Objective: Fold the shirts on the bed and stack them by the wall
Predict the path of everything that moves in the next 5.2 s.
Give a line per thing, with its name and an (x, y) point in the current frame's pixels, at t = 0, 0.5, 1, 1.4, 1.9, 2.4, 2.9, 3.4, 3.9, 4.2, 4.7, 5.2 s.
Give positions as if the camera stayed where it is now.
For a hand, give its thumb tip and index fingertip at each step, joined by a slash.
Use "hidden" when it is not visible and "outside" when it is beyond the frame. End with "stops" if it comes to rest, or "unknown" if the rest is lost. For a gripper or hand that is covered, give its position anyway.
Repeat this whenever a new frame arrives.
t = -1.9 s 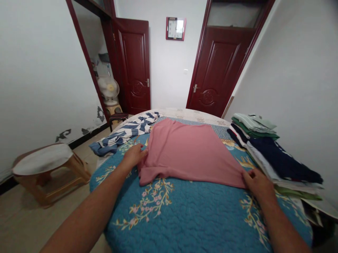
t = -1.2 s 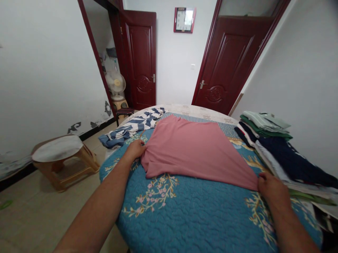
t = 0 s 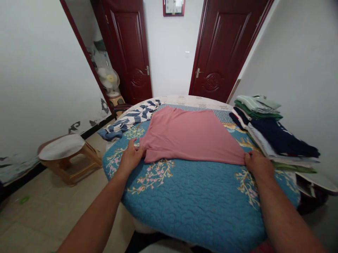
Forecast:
pink T-shirt: (187, 137) (187, 137) (187, 139) (188, 138) (188, 139) (185, 137) (185, 136) (185, 139) (185, 142) (185, 141) (186, 144) (183, 142)
left hand: (145, 145)/(138, 138) (146, 151)/(147, 145) (154, 169)/(155, 170) (144, 146)/(142, 149) (146, 144)/(140, 137) (143, 145)/(141, 138) (147, 146)/(144, 136) (140, 148)/(143, 144) (142, 155)/(141, 145) (149, 172)/(153, 167) (138, 169)/(147, 161) (144, 140)/(147, 137)
right hand: (246, 154)/(247, 156) (247, 153)/(247, 155) (249, 151)/(250, 154) (243, 153)/(245, 153) (241, 152)/(244, 154) (244, 152)/(244, 153) (243, 153)/(245, 157) (247, 158)/(248, 164) (250, 165)/(250, 168) (253, 165)/(250, 161) (253, 167)/(248, 162) (244, 157)/(240, 155)

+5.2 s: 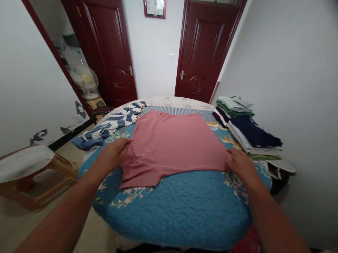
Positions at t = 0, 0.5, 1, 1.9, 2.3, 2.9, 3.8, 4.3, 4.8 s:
left hand: (129, 146)/(133, 142) (147, 140)/(144, 135) (145, 140)/(141, 134) (157, 140)/(154, 132) (157, 140)/(155, 133) (157, 140)/(155, 133) stops
right hand: (228, 153)/(224, 152) (166, 143)/(167, 136) (200, 133)/(203, 130) (211, 132)/(210, 131) (213, 131)/(215, 133) (212, 132)/(212, 132) (211, 131)/(211, 133) (217, 132)/(217, 132) (178, 141)/(178, 133)

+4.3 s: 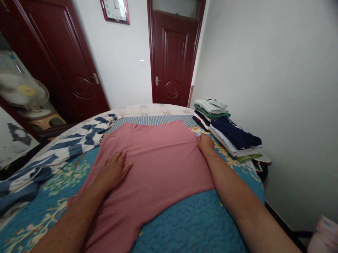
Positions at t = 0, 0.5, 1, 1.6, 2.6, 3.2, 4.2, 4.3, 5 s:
pink T-shirt: (152, 164) (152, 169) (154, 169) (152, 171) (151, 172) (152, 170) (150, 168) stops
left hand: (131, 163)/(126, 152) (132, 163)/(127, 153) (115, 158)/(115, 153) (97, 157)/(98, 151) (130, 165)/(124, 153) stops
right hand: (201, 138)/(201, 138) (161, 160)/(160, 149) (189, 143)/(193, 139) (175, 150)/(174, 143) (135, 142)/(138, 135) (161, 139)/(164, 134) (175, 136)/(177, 133) (176, 133)/(179, 131) (178, 146)/(179, 140)

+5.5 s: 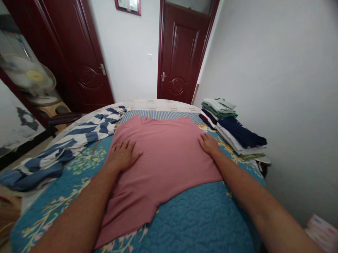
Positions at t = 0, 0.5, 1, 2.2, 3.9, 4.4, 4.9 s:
pink T-shirt: (157, 157) (160, 156) (164, 155) (168, 162) (167, 149) (167, 153) (169, 152)
left hand: (141, 152)/(136, 142) (141, 152)/(135, 142) (125, 167)/(124, 156) (99, 230)/(110, 221) (95, 169)/(95, 163) (86, 184)/(86, 177) (122, 151)/(121, 146)
right hand: (200, 138)/(201, 136) (208, 154)/(206, 148) (223, 160)/(219, 155) (235, 174)/(232, 170) (215, 145)/(213, 144) (214, 152)/(213, 151) (206, 147)/(202, 145)

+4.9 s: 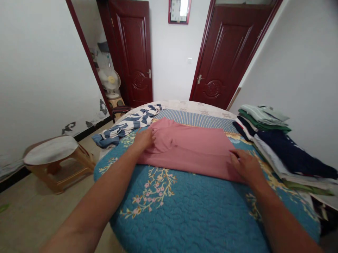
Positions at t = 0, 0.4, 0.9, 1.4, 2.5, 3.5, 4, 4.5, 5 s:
pink T-shirt: (191, 149) (192, 148) (191, 150) (191, 149) (181, 145) (187, 150) (184, 147) stops
left hand: (154, 138)/(153, 134) (156, 134)/(156, 135) (155, 134)/(155, 133) (154, 134)/(154, 131) (177, 152)/(172, 141) (153, 148)/(151, 135) (169, 160)/(166, 146) (170, 161)/(166, 146) (173, 158)/(169, 146)
right hand: (232, 155)/(228, 152) (178, 140)/(177, 137) (178, 138)/(177, 135) (173, 143)/(175, 144) (220, 157)/(229, 151) (228, 157)/(236, 150) (165, 170)/(171, 154) (206, 174)/(215, 162) (233, 170)/(241, 163)

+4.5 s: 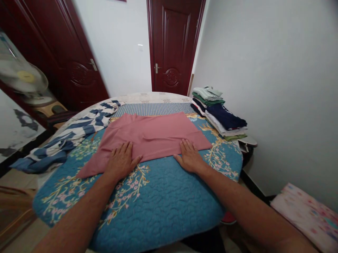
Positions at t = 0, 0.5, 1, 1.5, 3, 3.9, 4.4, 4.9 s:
pink T-shirt: (148, 139) (151, 139) (153, 139) (156, 140) stops
left hand: (140, 156)/(133, 144) (142, 153)/(136, 143) (145, 144)/(140, 135) (134, 141)/(127, 134) (117, 134)/(118, 134) (117, 135)/(122, 133) (116, 138)/(120, 139) (116, 147)/(118, 145)
right hand: (174, 155)/(180, 143) (194, 143)/(199, 136) (187, 134)/(191, 129) (191, 132)/(195, 129) (140, 135)/(142, 129) (144, 134)/(141, 131) (144, 135)/(144, 136) (150, 140)/(145, 137)

